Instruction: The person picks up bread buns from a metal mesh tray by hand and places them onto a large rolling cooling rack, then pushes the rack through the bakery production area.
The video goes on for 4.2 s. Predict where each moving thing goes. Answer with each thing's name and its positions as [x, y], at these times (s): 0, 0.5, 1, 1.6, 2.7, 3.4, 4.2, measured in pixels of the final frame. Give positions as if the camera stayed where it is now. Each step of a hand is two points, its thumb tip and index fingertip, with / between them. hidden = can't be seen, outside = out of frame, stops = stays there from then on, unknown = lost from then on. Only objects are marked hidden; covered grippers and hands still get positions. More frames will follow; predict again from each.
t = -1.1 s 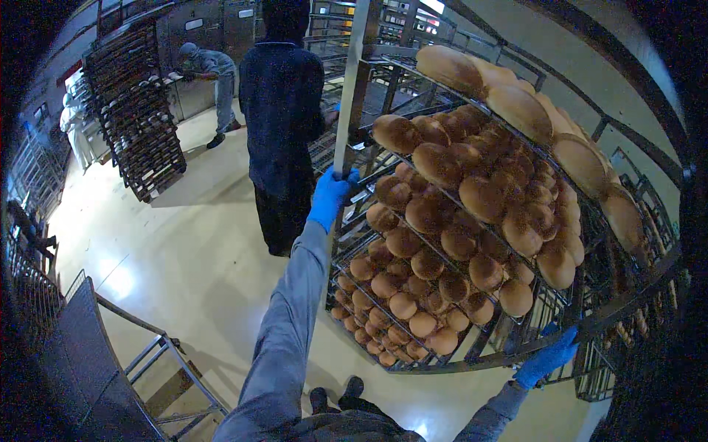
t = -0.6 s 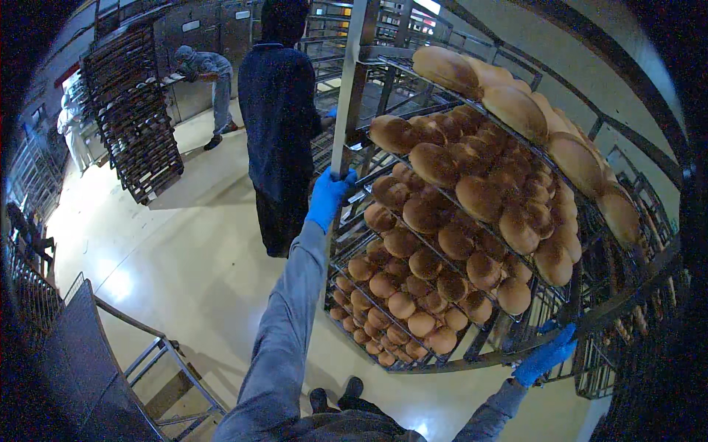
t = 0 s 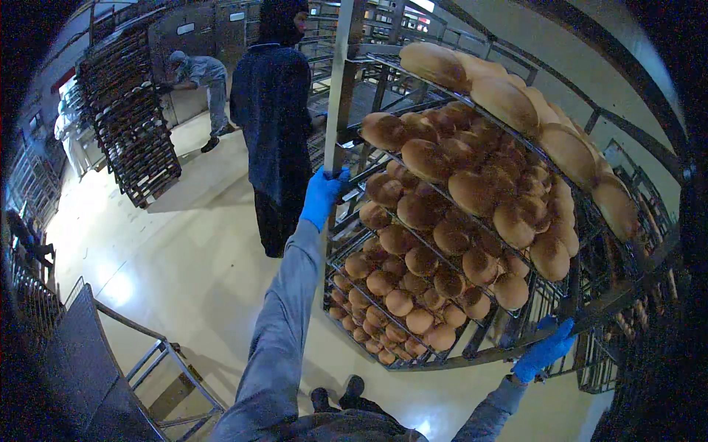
rolling metal rack of bread buns: [459, 208] [454, 205] [458, 214] [488, 249] [513, 328] [576, 360] [581, 334]
left hand: [343, 171]/[340, 170] [341, 170]/[337, 171] [341, 177]/[337, 175] [369, 236]/[361, 228] [416, 393]/[402, 385] outside outside
right hand: [569, 318]/[564, 315] [564, 319]/[556, 319] [566, 312]/[556, 315] [583, 314]/[574, 313] [586, 322]/[593, 315] [615, 323]/[611, 325] [610, 302]/[603, 300]

